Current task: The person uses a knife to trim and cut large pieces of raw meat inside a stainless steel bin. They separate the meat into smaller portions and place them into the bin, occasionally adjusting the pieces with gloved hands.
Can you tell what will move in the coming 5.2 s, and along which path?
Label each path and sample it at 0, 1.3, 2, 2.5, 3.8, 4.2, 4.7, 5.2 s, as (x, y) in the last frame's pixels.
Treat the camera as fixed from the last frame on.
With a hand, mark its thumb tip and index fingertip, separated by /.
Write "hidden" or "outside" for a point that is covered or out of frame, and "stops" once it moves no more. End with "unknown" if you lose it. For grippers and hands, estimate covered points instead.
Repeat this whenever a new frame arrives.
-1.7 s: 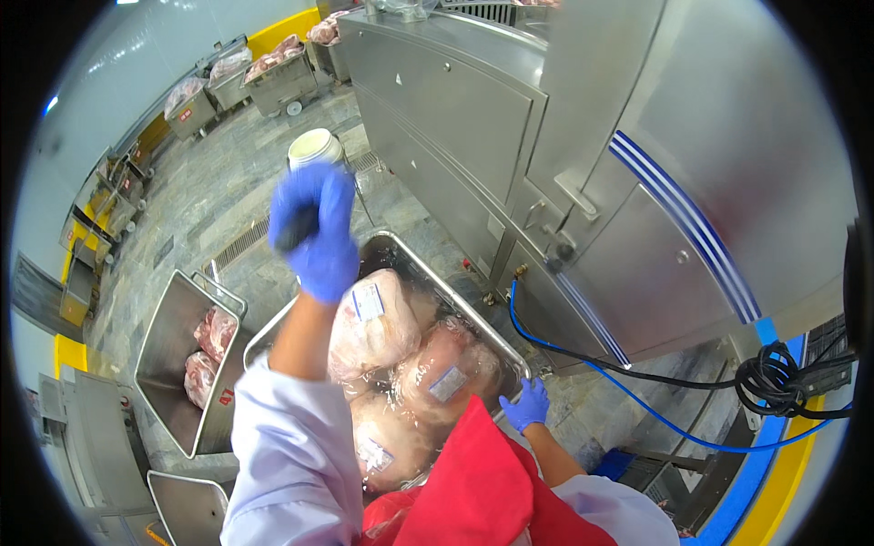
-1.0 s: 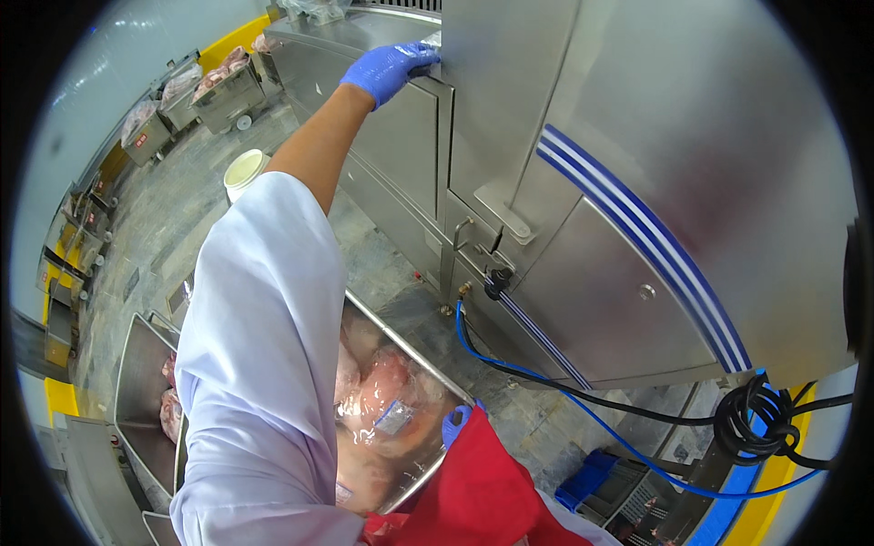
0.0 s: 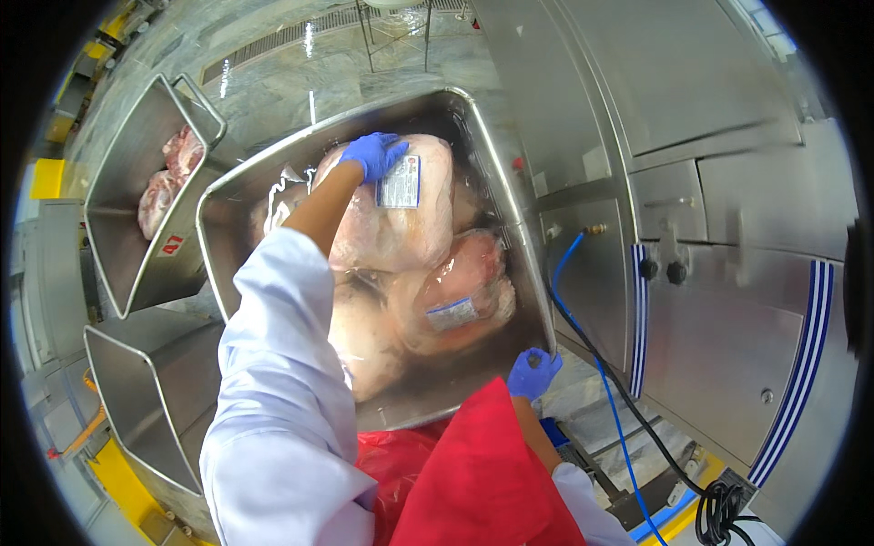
large piece of raw meat: (389, 205) (374, 311) (371, 247) (364, 268) (377, 292) (353, 279) (348, 310) (336, 318)
clear plastic wrap: (392, 199) (375, 308) (363, 255) (379, 288) (343, 303) (335, 299) (360, 209) (353, 190)
left hand: (402, 147)/(391, 140) (408, 373)/(394, 340) (356, 305)/(348, 294) (383, 360)/(368, 354) (373, 362)/(360, 346) (378, 355)/(387, 352) (263, 119)/(281, 134) (276, 162)/(288, 133)
right hand: (527, 351)/(533, 350) (524, 349)/(529, 348) (524, 341)/(528, 341) (492, 351)/(513, 338) (295, 333)/(289, 325) (300, 325)/(304, 316) (394, 220)/(409, 197) (546, 127)/(534, 172)

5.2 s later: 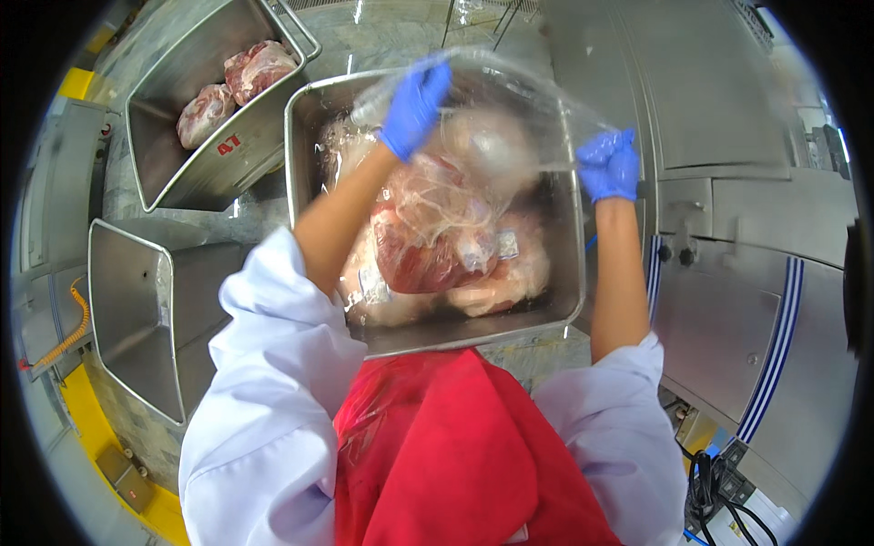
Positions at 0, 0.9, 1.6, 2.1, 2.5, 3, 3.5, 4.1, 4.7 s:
large piece of raw meat: (432, 225) (479, 198) (422, 233) (421, 207) (448, 186) (432, 225) (449, 190) (431, 202) (423, 269)
clear plastic wrap: (492, 123) (600, 254) (485, 256) (553, 274) (590, 337) (568, 349) (598, 350) (653, 355) (557, 409)
left hand: (449, 77)/(450, 63) (481, 279)/(470, 276) (297, 287)/(279, 289) (483, 357)/(465, 347) (522, 182)/(524, 169) (501, 191)/(510, 191) (618, 135)/(621, 123) (544, 276)/(525, 237) (460, 331)/(458, 345)
right hand: (628, 127)/(619, 151) (761, 332)/(747, 364) (668, 308)/(660, 330) (697, 337)/(689, 369) (703, 474)/(683, 493) (664, 463)/(648, 477) (689, 463)/(677, 472) (760, 538)/(779, 519) (738, 410)/(738, 398)

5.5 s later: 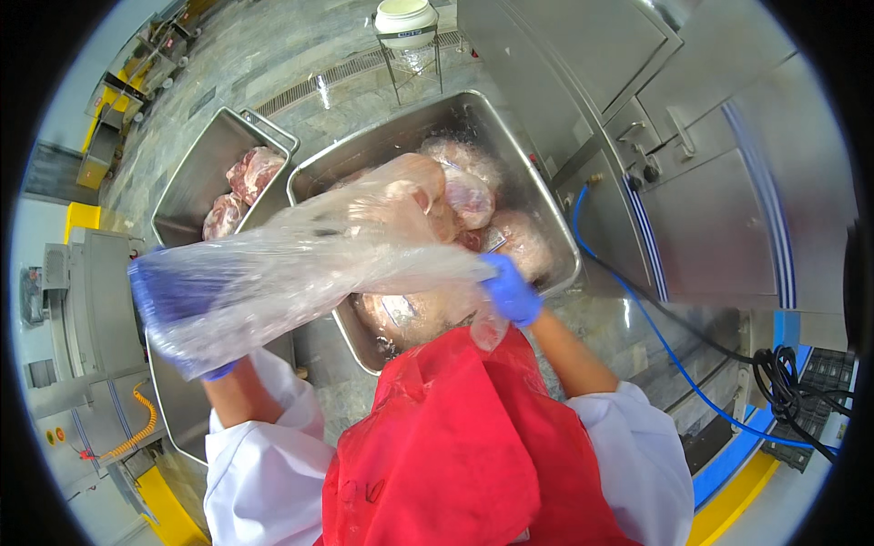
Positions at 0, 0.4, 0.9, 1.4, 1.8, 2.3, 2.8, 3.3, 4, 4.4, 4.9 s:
large piece of raw meat: (423, 205) (379, 243) (459, 222) (467, 226) (464, 232) (457, 235) (399, 268) (411, 267) (407, 254) (401, 255) (405, 248)
clear plastic wrap: (321, 270) (365, 387) (584, 328) (620, 319) (618, 323) (601, 314) (562, 306) (619, 282) (581, 215) (416, 345) (386, 313)
left hand: (195, 301)/(183, 265) (213, 404)/(197, 290) (470, 310)/(488, 265) (432, 251)/(432, 244) (435, 224)/(417, 220) (413, 229)/(412, 236) (307, 252)/(310, 259) (482, 313)/(477, 301) (406, 211)/(406, 195) (384, 401)/(386, 389) (377, 330)/(364, 295)
right hand: (472, 281)/(460, 278) (582, 340)/(586, 328) (685, 376)/(691, 357) (773, 376)/(766, 352) (757, 367)/(749, 349) (731, 352)/(724, 337) (742, 306)/(733, 293) (778, 286)/(767, 259) (723, 234)/(725, 216) (489, 311)/(480, 253) (423, 321)/(413, 311)

